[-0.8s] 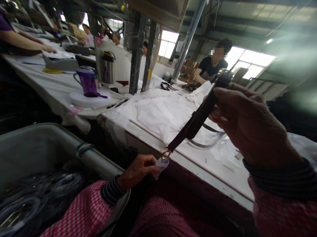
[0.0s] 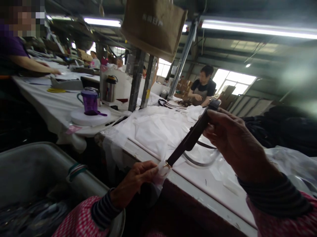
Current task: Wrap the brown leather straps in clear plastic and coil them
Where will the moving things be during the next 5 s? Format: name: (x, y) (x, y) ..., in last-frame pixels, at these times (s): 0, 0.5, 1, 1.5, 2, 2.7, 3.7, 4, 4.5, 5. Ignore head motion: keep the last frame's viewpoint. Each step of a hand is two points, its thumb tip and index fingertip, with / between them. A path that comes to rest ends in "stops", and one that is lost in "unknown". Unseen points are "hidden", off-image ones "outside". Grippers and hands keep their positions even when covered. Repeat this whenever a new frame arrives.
brown leather strap with metal clasps: (193, 136) (187, 140) (180, 145) (177, 152) (177, 168) (186, 179) (197, 171) (194, 171) (199, 171) (201, 169)
clear plastic sleeve: (160, 176) (157, 181) (147, 185) (152, 188) (157, 195) (166, 214) (159, 224) (166, 207) (159, 227) (174, 201)
left hand: (160, 169)/(163, 176) (167, 157)/(169, 167) (158, 158)/(159, 170) (162, 161)/(164, 173) (169, 167)/(171, 180) (173, 202)/(179, 212) (185, 201)/(185, 203) (188, 212)/(184, 200) (187, 191)/(188, 197) (192, 221)/(189, 177)
right hand: (205, 113)/(213, 117) (207, 114)/(209, 115) (199, 122)/(198, 124) (187, 138)/(189, 138) (186, 163)/(187, 160) (193, 184)/(191, 179) (194, 171)/(190, 174) (186, 174)/(184, 177) (187, 179)/(185, 185) (196, 168)/(193, 171)

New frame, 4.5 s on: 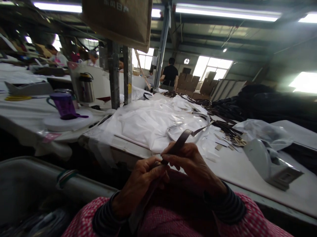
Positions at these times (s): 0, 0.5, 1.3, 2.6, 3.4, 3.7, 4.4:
brown leather strap with metal clasps: (176, 147) (177, 146) (176, 146) (182, 111) (182, 105) (183, 110) (205, 88)
clear plastic sleeve: (146, 197) (158, 176) (151, 185) (161, 147) (155, 147) (172, 147) (193, 120)
left hand: (168, 166)/(170, 171) (174, 187)/(170, 155) (176, 164)/(172, 165) (182, 106)/(184, 117) (177, 101)/(172, 111) (215, 77)/(208, 90) (252, 30)/(239, 47)
right hand: (165, 156)/(164, 161) (172, 146)/(171, 149) (190, 120)/(179, 129) (195, 83)/(181, 91) (222, 79)/(201, 87) (212, 58)/(193, 84) outside/(221, 32)

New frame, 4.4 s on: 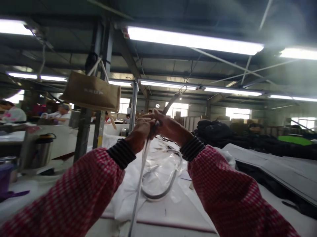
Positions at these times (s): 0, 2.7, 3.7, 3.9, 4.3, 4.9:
brown leather strap with metal clasps: (147, 148) (201, 198) (221, 212) (211, 213) (204, 203) (199, 209)
clear plastic sleeve: (141, 174) (201, 198) (221, 212) (211, 213) (204, 206) (200, 213)
right hand: (154, 109)/(148, 120) outside outside/(231, 236) (220, 210)/(207, 194) (227, 218)/(214, 202) (217, 194)/(207, 189)

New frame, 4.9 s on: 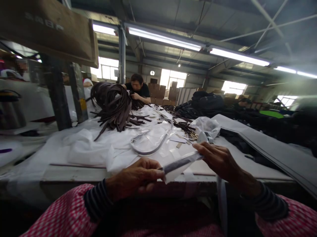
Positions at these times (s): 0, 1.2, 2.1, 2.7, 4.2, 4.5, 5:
brown leather strap with metal clasps: (183, 162) (183, 183) (181, 162) (183, 179) (179, 158) (174, 130) (170, 123)
clear plastic sleeve: (183, 165) (183, 183) (182, 162) (185, 182) (184, 158) (174, 137) (170, 129)
left hand: (166, 174)/(163, 183) (176, 179)/(174, 181) (184, 151)/(184, 165) (182, 167)/(179, 172) (171, 156)/(167, 178) (173, 111)/(181, 115) (173, 107)/(175, 111)
right hand: (202, 151)/(193, 147) (188, 185)/(189, 197) (187, 168)/(183, 160) (194, 194)/(191, 201) (185, 151)/(189, 161) (176, 143)/(174, 131) (173, 139)/(167, 145)

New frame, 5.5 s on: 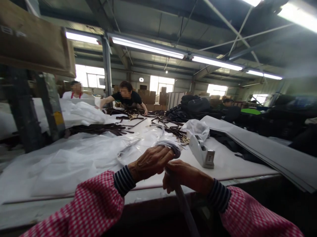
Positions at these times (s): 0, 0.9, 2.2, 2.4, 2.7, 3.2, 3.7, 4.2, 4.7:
brown leather strap with metal clasps: (170, 151) (170, 161) (164, 177) (165, 176) (165, 170) (168, 165) (171, 166) (170, 143) (164, 171)
clear plastic sleeve: (171, 153) (171, 162) (167, 175) (170, 174) (168, 167) (168, 165) (171, 166) (170, 142) (164, 171)
left hand: (168, 158)/(173, 157) (168, 166)/(169, 166) (170, 173)/(166, 186) (170, 170)/(169, 185) (166, 162)/(165, 176) (165, 152)/(166, 165) (172, 152)/(174, 164) (174, 145)/(174, 143) (165, 178)/(165, 174)
right hand: (167, 162)/(161, 175) (175, 168)/(173, 169) (174, 169)/(178, 177) (178, 158)/(180, 173) (182, 152)/(178, 170) (177, 160)/(170, 167) (176, 158)/(175, 165) (175, 143)/(175, 144) (169, 179)/(168, 169)

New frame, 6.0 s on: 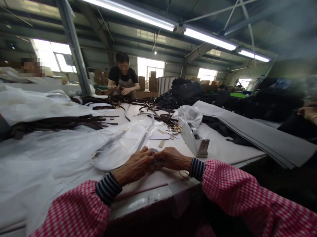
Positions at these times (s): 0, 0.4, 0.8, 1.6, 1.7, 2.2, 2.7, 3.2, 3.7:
brown leather strap with metal clasps: (154, 159) (153, 157) (152, 155) (136, 144) (137, 144) (139, 145) (139, 147) (142, 150) (145, 149)
clear plastic sleeve: (154, 159) (153, 157) (152, 155) (136, 144) (137, 144) (139, 145) (139, 147) (142, 150) (145, 149)
small tan strip: (161, 144) (161, 144) (161, 144) (160, 145) (160, 145) (160, 148) (154, 145) (144, 152) (149, 150)
small tan strip: hidden hidden hidden hidden hidden (159, 149) (143, 170) stops
left hand: (154, 166)/(155, 166) (154, 165)/(155, 162) (154, 160)/(151, 163) (133, 137)/(137, 140) (133, 138)/(137, 141) (135, 138)/(138, 143) (135, 140)/(138, 142) (138, 142)/(141, 144) (148, 151)/(146, 157)
right hand: (156, 169)/(155, 162) (158, 165)/(157, 164) (164, 146)/(163, 147) (161, 145)/(163, 147) (160, 146)/(164, 148) (163, 144)/(163, 147) (162, 148)/(165, 149) (153, 160)/(153, 165) (156, 157)/(148, 161)

